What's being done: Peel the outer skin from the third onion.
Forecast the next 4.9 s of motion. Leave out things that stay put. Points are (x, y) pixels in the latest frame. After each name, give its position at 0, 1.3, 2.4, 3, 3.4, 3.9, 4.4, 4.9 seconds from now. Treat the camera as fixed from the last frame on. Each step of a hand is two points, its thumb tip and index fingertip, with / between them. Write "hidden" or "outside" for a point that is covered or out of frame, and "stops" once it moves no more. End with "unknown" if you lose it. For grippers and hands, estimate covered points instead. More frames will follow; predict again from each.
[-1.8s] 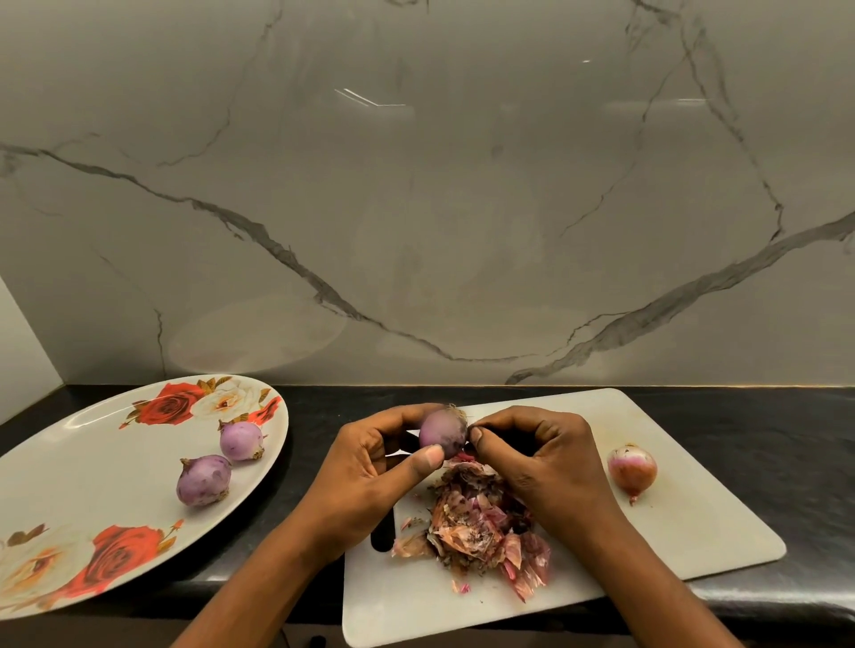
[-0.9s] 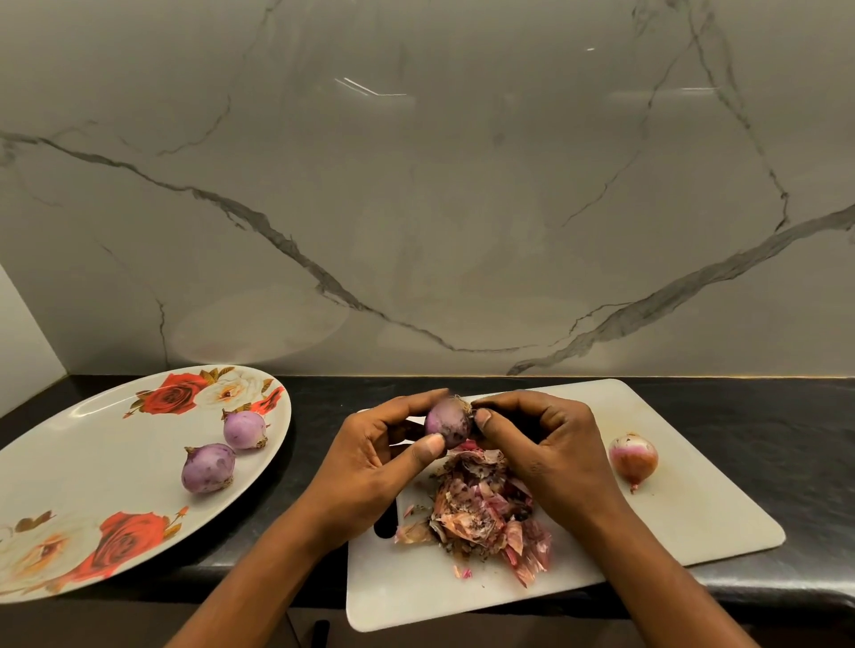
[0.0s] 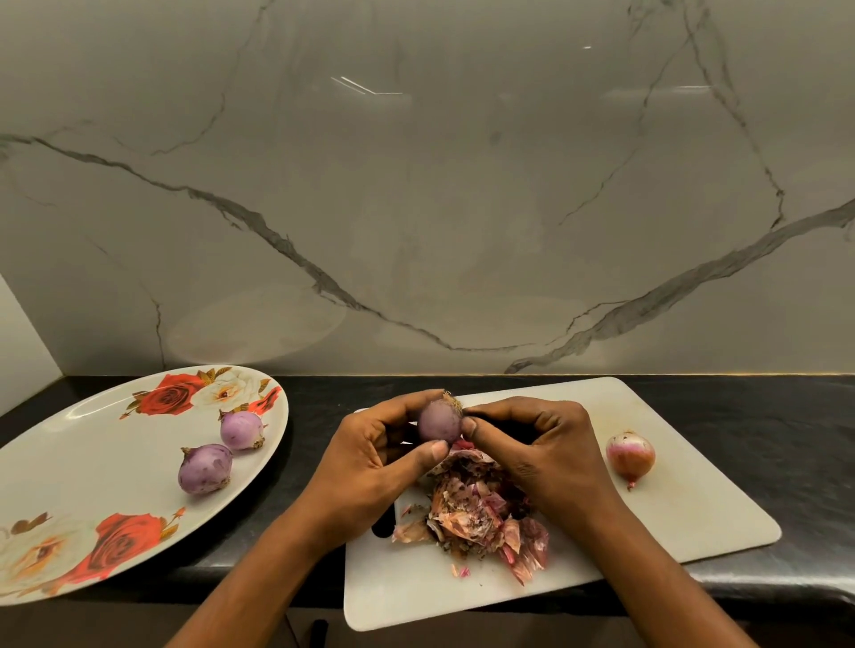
left hand: (440, 451)/(440, 392) (440, 442)/(439, 387) (436, 453)/(437, 398) (432, 444)/(440, 393) (431, 447)/(439, 397) (431, 435)/(444, 394) stops

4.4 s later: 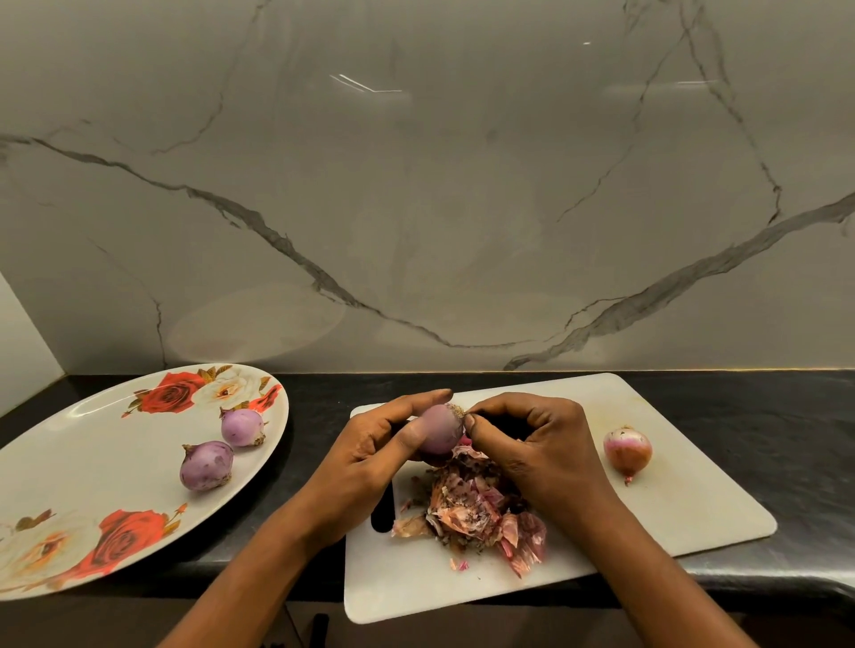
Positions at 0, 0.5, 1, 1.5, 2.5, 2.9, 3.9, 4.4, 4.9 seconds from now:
small purple onion: (441, 428) (444, 427) (428, 408) (437, 420) stops
left hand: (422, 426)/(447, 391) (424, 427)/(444, 395) (421, 419)/(424, 382) (431, 433)/(430, 400) (424, 431)/(434, 395) (426, 436)/(436, 398) (421, 426)/(441, 392) stops

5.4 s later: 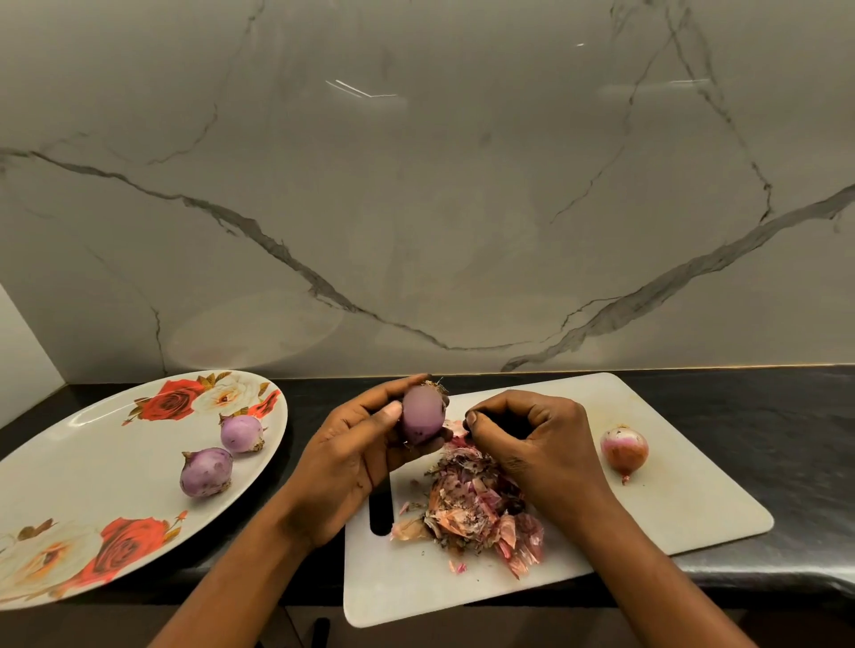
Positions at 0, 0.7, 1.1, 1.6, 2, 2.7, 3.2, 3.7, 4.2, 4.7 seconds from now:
small purple onion: (422, 412) (438, 418) (441, 426) (437, 424) (428, 413) (440, 424) (428, 414) (437, 419) stops
left hand: (403, 408)/(427, 383) (435, 438)/(439, 391) (431, 440)/(440, 395) (425, 433)/(437, 391) (410, 420)/(428, 383) (423, 430)/(436, 393) (408, 420)/(425, 386) (416, 424)/(432, 388) stops
right hand: (476, 419)/(468, 416) (467, 427)/(459, 408) (470, 424)/(458, 414) (470, 421)/(462, 414) (476, 419)/(473, 415) (469, 410)/(460, 411) (473, 403)/(468, 409) (460, 427)/(459, 409) (464, 424)/(460, 408) (467, 424)/(461, 409)

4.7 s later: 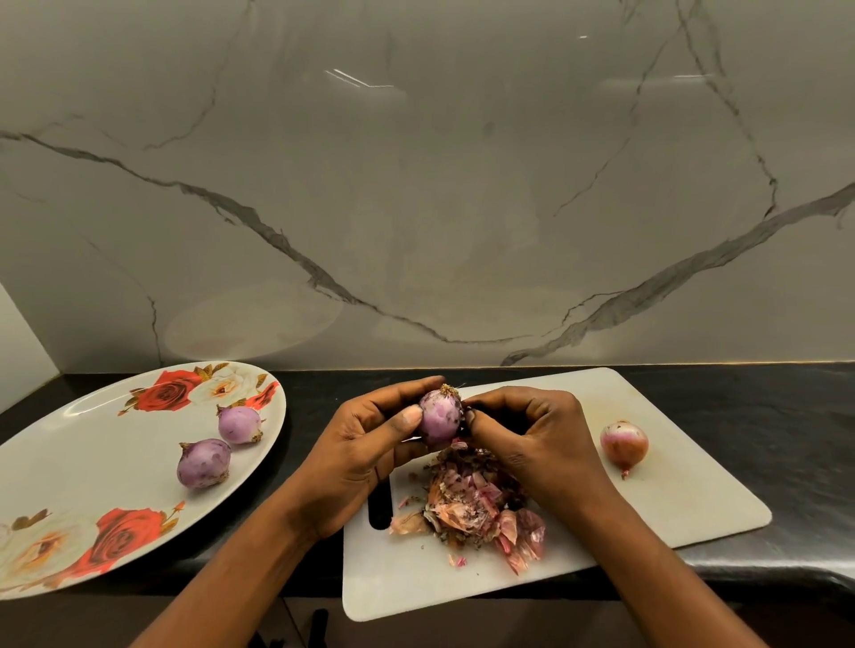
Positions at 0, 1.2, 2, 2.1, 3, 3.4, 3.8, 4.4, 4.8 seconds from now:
left hand: (416, 417)/(437, 384) (434, 440)/(439, 388) (433, 440)/(432, 386) (435, 443)/(434, 389) (432, 438)/(437, 385) (431, 442)/(438, 390) (431, 441)/(440, 391) (435, 436)/(442, 384) (439, 439)/(446, 384)

